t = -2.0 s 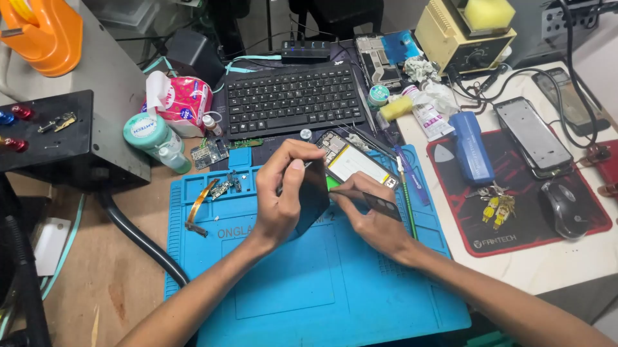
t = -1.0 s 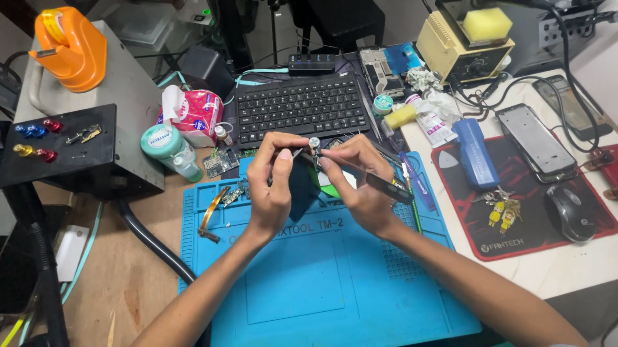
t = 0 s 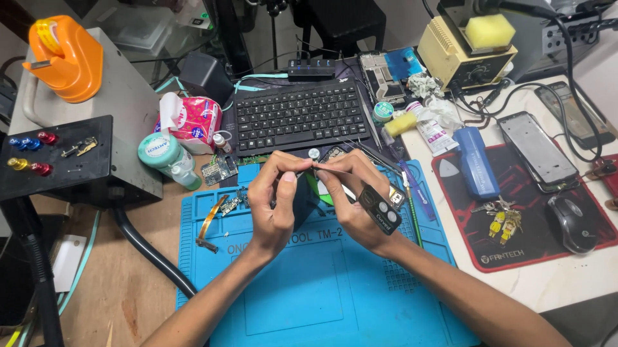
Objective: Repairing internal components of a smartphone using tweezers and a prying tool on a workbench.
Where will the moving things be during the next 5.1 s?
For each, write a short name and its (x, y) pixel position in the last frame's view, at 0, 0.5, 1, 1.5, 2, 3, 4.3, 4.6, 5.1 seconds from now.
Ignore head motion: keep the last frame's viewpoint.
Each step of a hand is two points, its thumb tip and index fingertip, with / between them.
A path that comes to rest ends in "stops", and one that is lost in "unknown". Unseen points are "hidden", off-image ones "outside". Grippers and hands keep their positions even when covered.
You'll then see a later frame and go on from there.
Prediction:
flat dark metal prying tool: (367, 199) (354, 209) (349, 211) (351, 202) (355, 201) (361, 216) (369, 197) (359, 200) (349, 206)
left hand: (286, 170)/(310, 165) (281, 164)/(306, 162) (277, 160)/(303, 156) (275, 159)/(300, 155) (279, 162)/(305, 158) (296, 175)/(321, 171) (296, 171)/(319, 165) (284, 168)/(308, 163) (273, 158)/(295, 156)
right hand: (323, 171)/(323, 168) (324, 186)/(323, 186) (321, 193)/(322, 191) (320, 190)/(318, 190) (320, 194)/(317, 194) (325, 191)/(327, 187) (330, 172)/(331, 171) (322, 173)/(322, 173) (320, 192)/(320, 191)

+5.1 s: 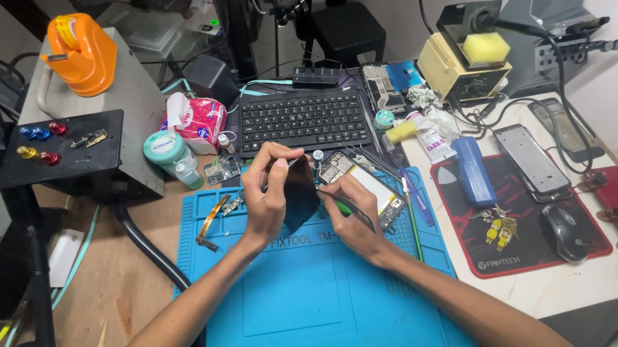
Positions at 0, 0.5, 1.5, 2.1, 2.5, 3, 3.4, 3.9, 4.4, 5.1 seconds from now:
black smartphone display panel: (299, 195) (299, 193) (307, 200) (309, 200) (306, 200) (303, 200) (301, 199) (298, 196) (304, 200) (311, 200)
flat dark metal prying tool: (351, 208) (348, 200) (363, 211) (368, 203) (362, 199) (360, 203) (350, 213) (350, 201) (367, 201) (370, 203)
left hand: (278, 157)/(299, 156) (274, 155)/(298, 155) (293, 171)/(318, 166) (298, 168)/(321, 166) (294, 167)/(316, 164) (289, 166)/(312, 164) (286, 164)/(309, 162) (279, 155)/(304, 155) (293, 165)/(318, 161) (301, 170)/(324, 167)
right hand: (321, 193)/(322, 193) (320, 190)/(321, 191) (322, 184)/(325, 179) (331, 175)/(334, 172) (326, 172)/(326, 170) (324, 176)/(322, 174) (322, 200)/(320, 199) (317, 198)/(316, 199) (332, 181)/(334, 173) (331, 177)/(335, 171)

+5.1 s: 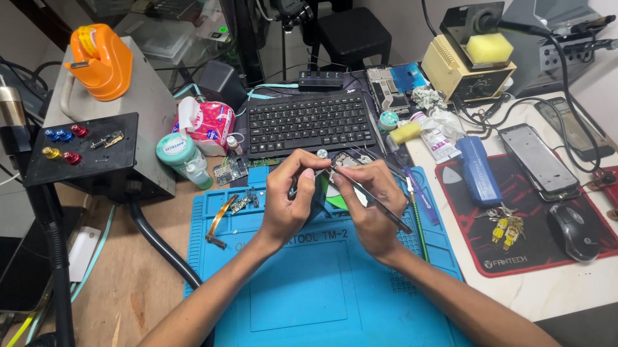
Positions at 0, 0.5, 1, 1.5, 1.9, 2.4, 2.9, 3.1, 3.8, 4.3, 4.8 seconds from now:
black smartphone display panel: (317, 198) (316, 197) (314, 198) (314, 197) (310, 197) (303, 196) (302, 194) (303, 194) (311, 199) stops
flat dark metal prying tool: (374, 200) (371, 201) (374, 197) (374, 196) (370, 193) (355, 204) (348, 197) (354, 196) (366, 207) (373, 200) (372, 195)
left hand: (306, 168)/(329, 165) (305, 167)/(327, 163) (304, 167)/(326, 165) (304, 167)/(326, 165) (299, 165)/(321, 163) (290, 158)/(311, 157) (289, 155)/(310, 154) (288, 156)/(310, 154) (304, 168)/(326, 164) stops
right hand: (336, 176)/(340, 170) (333, 176)/(336, 170) (332, 175)/(337, 171) (332, 173)/(335, 173) (330, 171)/(331, 173) (323, 197)/(323, 200) (319, 195)/(320, 195) (322, 194)/(320, 197) (333, 182)/(336, 179) (340, 177)/(345, 172) (334, 173)/(336, 168)

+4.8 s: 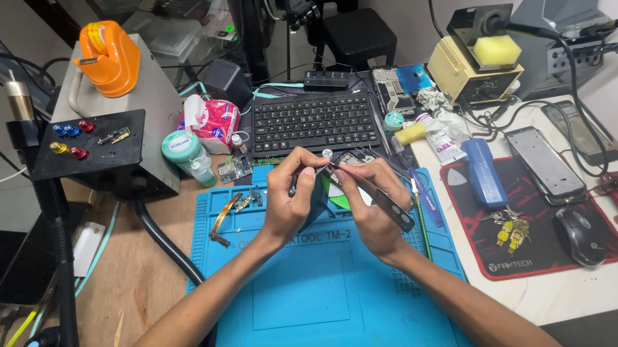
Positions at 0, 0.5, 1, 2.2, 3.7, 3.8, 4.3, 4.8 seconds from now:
black smartphone display panel: (318, 197) (314, 196) (308, 193) (306, 190) (312, 195) stops
flat dark metal prying tool: (377, 196) (374, 191) (367, 191) (363, 193) (368, 190) (363, 199) (353, 201) (368, 205)
left hand: (307, 167)/(327, 164) (304, 164)/(325, 163) (292, 152)/(314, 152) (287, 148)/(306, 149) (299, 158)/(321, 157) (293, 154)/(314, 153) stops
right hand: (339, 173)/(342, 168) (337, 167)/(337, 164) (327, 171)/(328, 169) (331, 189)/(331, 192) (331, 168)/(331, 166) (329, 184)/(329, 182) (325, 197)/(324, 201) (341, 181)/(341, 181)

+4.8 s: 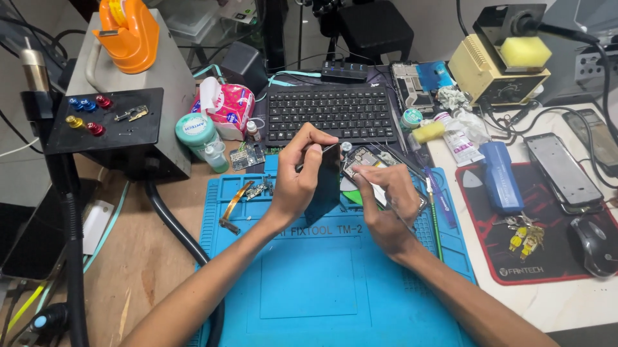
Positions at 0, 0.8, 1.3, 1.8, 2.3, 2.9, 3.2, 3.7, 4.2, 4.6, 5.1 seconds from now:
black smartphone display panel: (324, 186) (337, 188) (332, 186) (330, 184) (327, 183) (327, 185) (327, 185) (322, 181) (332, 188) stops
flat dark metal prying tool: (386, 200) (395, 197) (390, 186) (382, 192) (367, 197) (372, 181) (373, 180) (399, 179) (394, 190) stops
left hand: (314, 143)/(335, 143) (333, 155)/(353, 155) (327, 151)/(348, 150) (321, 144)/(344, 144) (315, 139)/(335, 141) (314, 142)/(333, 144) (314, 143)/(333, 144) (308, 136)/(326, 139) (323, 149)/(343, 147) (327, 151)/(348, 150) (328, 153)/(350, 154)
right hand: (359, 174)/(360, 174) (359, 167)/(366, 165) (357, 157)/(359, 157) (349, 172)/(347, 170) (342, 189)/(343, 191) (344, 187)/(345, 191) (344, 189)/(346, 189) (356, 170)/(363, 172) (354, 169)/(359, 164) (360, 163)/(365, 158) (357, 164)/(362, 160)

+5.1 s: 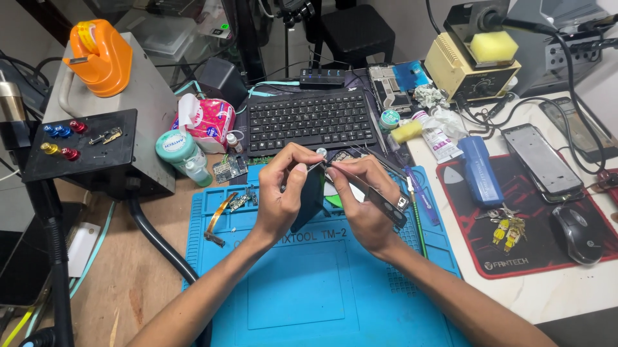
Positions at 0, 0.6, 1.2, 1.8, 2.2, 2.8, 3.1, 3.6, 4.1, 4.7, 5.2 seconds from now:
black smartphone display panel: (311, 197) (306, 196) (299, 192) (297, 191) (315, 199) (315, 197) (311, 197) (301, 195) (299, 193) (299, 191) (311, 197)
flat dark metal prying tool: (370, 192) (363, 189) (347, 201) (367, 189) (378, 201) (373, 198) (373, 191) (360, 193) (351, 199) (369, 193) (375, 206)
left hand: (300, 162)/(322, 161) (292, 157)/(314, 156) (280, 152)/(302, 147) (278, 150)/(300, 148) (306, 172)/(327, 169) (305, 170)/(327, 168) (300, 167)/(321, 167) (284, 155)/(307, 154) (282, 152)/(305, 152) (283, 150)/(305, 151) (302, 166)/(322, 162)
right hand: (331, 170)/(335, 166) (328, 168)/(326, 168) (321, 193)/(321, 197) (329, 180)/(331, 187) (340, 180)/(344, 176) (336, 175)/(341, 174) (333, 170)/(336, 169) (323, 180)/(325, 180) (323, 193)/(323, 193) (338, 180)/(335, 181) (336, 181)/(341, 178)

